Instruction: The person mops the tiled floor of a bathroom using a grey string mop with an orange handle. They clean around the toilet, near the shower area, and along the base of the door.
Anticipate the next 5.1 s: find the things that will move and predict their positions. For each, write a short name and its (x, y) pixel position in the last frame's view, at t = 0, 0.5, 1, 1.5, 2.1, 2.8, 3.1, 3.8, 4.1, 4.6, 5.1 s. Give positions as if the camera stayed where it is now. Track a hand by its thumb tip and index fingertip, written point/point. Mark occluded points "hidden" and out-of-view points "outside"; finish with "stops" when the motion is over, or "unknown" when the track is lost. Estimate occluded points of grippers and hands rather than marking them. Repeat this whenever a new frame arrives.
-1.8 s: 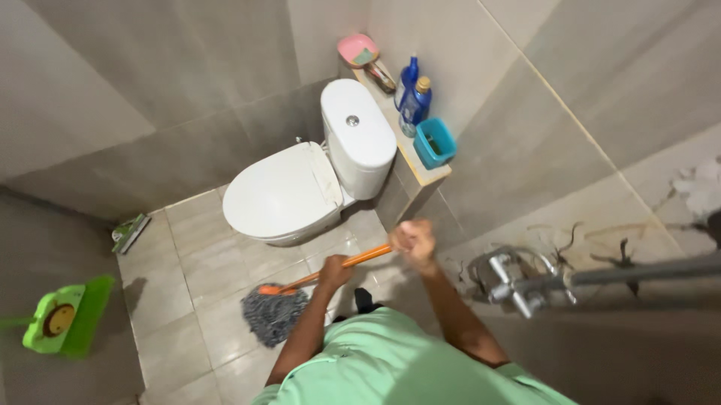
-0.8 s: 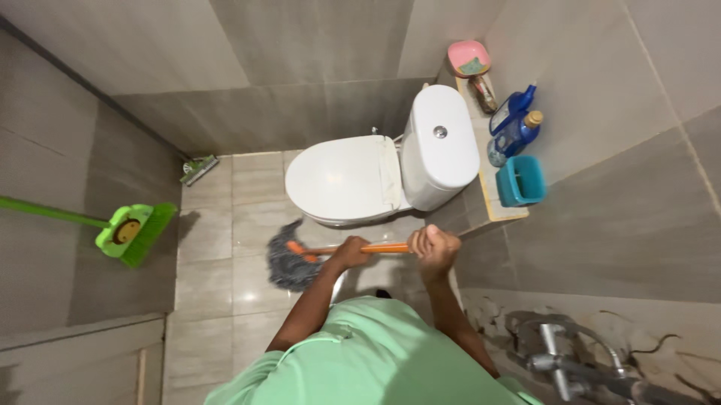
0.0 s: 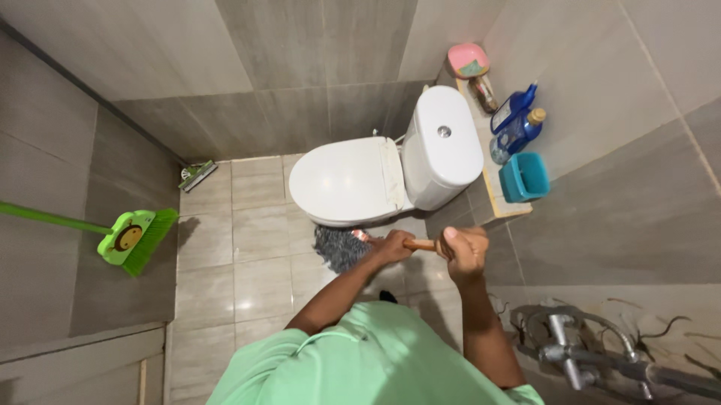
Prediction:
grey string mop with orange handle: (374, 240) (259, 304) (348, 257) (251, 322) (321, 288) (280, 328) (302, 322) (310, 340) outside (284, 371) outside
left hand: (410, 249)/(409, 249) (308, 280)/(308, 279) (393, 253)/(392, 253) (296, 288)/(295, 289) (370, 257)/(371, 257) (328, 295)/(319, 294) (350, 305)/(331, 286) (342, 300)/(344, 295) (270, 357)/(277, 364) (335, 308)/(331, 309) (257, 394)/outside
right hand: (452, 229)/(456, 256) (354, 257)/(369, 273) (431, 239)/(430, 263) (327, 249)/(341, 269) (389, 227)/(397, 255) (363, 258)/(377, 273) (372, 259)/(388, 271) (378, 300)/(390, 311) (301, 360)/(314, 374) (355, 272)/(375, 293) outside/(312, 398)

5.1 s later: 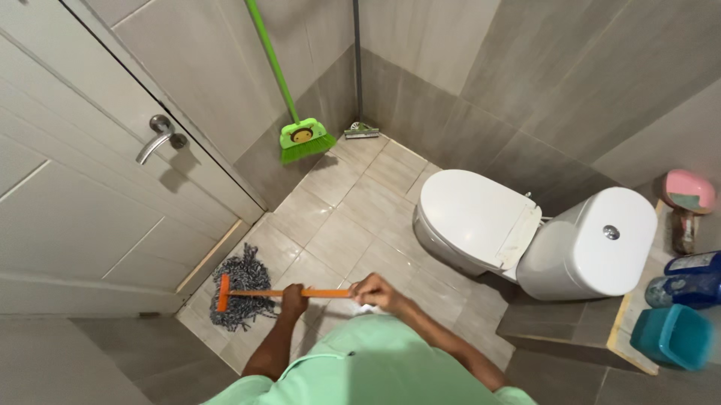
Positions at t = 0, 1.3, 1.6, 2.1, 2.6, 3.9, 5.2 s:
grey string mop with orange handle: (277, 294) (318, 286) (316, 289) (258, 304) (316, 297) (275, 278) (316, 244)
left hand: (319, 281)/(308, 288) (372, 277)/(363, 277) (363, 277)/(362, 280) (307, 281)/(305, 290) (363, 282)/(364, 284) (314, 259)/(314, 267) (356, 234)/(353, 238)
right hand: (358, 300)/(369, 304) (421, 239)/(427, 258) (410, 255)/(422, 260) (354, 280)/(366, 289) (405, 260)/(418, 274) (342, 235)/(358, 254) (407, 165)/(410, 190)

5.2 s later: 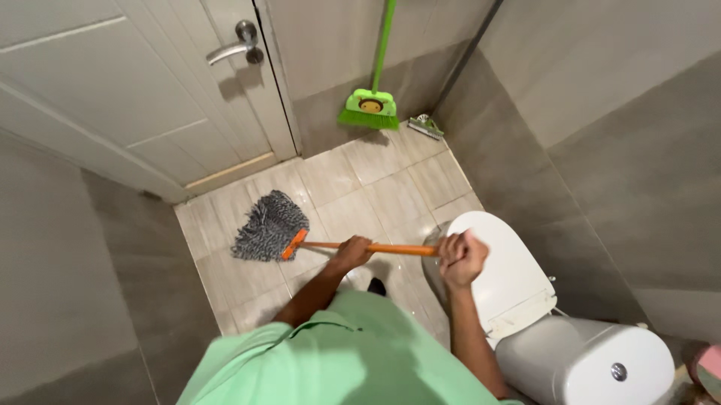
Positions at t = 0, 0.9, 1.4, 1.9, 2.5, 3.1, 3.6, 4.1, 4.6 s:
grey string mop with orange handle: (336, 245) (397, 262) (385, 247) (422, 254) (365, 253) (420, 243) (327, 251) (453, 225) (391, 252)
left hand: (376, 247)/(371, 248) (438, 278)/(429, 273) (426, 252)/(420, 251) (456, 252)/(443, 251) (406, 261)/(405, 243) (455, 253)/(451, 251) (369, 245)/(363, 247) (479, 232)/(482, 230) (411, 250)/(406, 246)
right hand: (474, 232)/(463, 258) (543, 269)/(538, 299) (541, 247)/(538, 271) (561, 223)/(556, 246) (457, 238)/(461, 255) (555, 246)/(551, 271) (440, 239)/(446, 256) (564, 213)/(563, 236) (493, 250)/(505, 250)

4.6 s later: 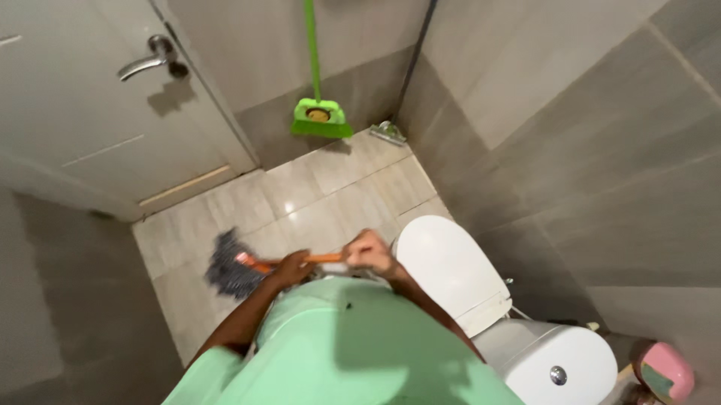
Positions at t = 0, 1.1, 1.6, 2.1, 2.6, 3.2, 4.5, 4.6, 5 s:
grey string mop with orange handle: (275, 264) (257, 260) (339, 213) (296, 247) (358, 194) (295, 222) (304, 183) (318, 160) (391, 87)
left hand: (319, 261)/(316, 257) (308, 255)/(305, 252) (381, 219)/(382, 219) (343, 237)/(334, 239) (395, 196)/(388, 198) (338, 219)/(330, 220) (331, 177)/(329, 181) (345, 161)/(342, 164) (416, 112)/(412, 114)
right hand: (353, 259)/(372, 259) (340, 227)/(350, 239) (420, 182)/(418, 203) (382, 201)/(378, 208) (442, 155)/(442, 171) (373, 174)/(374, 185) (348, 127)/(353, 137) (378, 86)/(382, 102) (448, 26)/(455, 53)

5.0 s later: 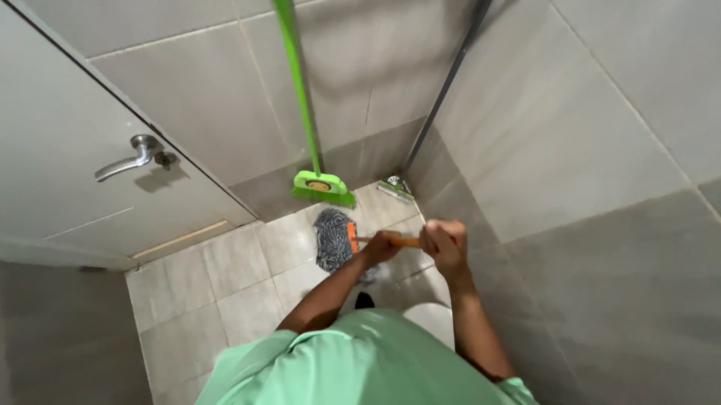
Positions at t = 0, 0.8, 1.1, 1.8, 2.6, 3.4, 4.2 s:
grey string mop with orange handle: (372, 240) (314, 253) (366, 223) (225, 291) (234, 290) (296, 273) (232, 308)
left hand: (407, 243)/(402, 244) (356, 238)/(351, 241) (396, 233)/(393, 231) (288, 269)/(287, 265) (274, 266)/(283, 264) (359, 256)/(355, 256) (298, 279)/(291, 283)
right hand: (432, 224)/(441, 252) (401, 208)/(407, 221) (396, 211)/(417, 226) (326, 254)/(326, 262) (306, 248)/(321, 264) (343, 240)/(357, 268) (338, 227)/(335, 250)

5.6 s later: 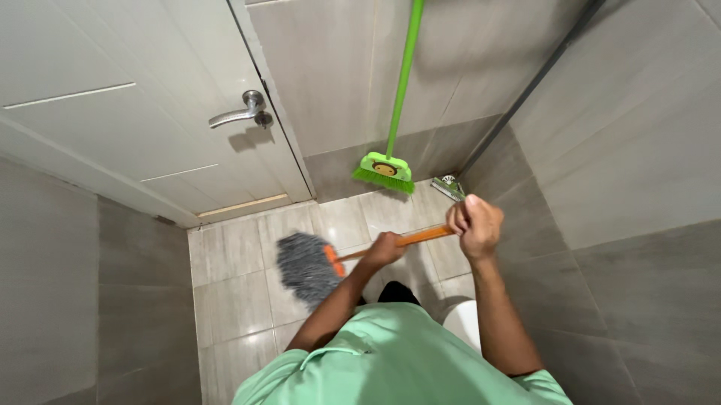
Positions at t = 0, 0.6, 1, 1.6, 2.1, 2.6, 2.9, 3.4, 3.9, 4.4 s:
grey string mop with orange handle: (363, 253) (274, 294) (371, 291) (387, 345) (312, 389) (344, 402) outside outside outside outside
left hand: (407, 245)/(404, 245) (322, 275)/(320, 278) (410, 277)/(409, 272) (415, 327)/(410, 325) (367, 344)/(360, 345) (405, 375)/(402, 366) (302, 394)/(302, 391) (389, 383)/(387, 381) outside (355, 402)/(351, 401)
right hand: (478, 199)/(470, 225) (370, 250)/(376, 269) (492, 254)/(500, 283) (486, 317)/(491, 344) (422, 360)/(413, 376) (486, 392)/outside outside outside outside outside

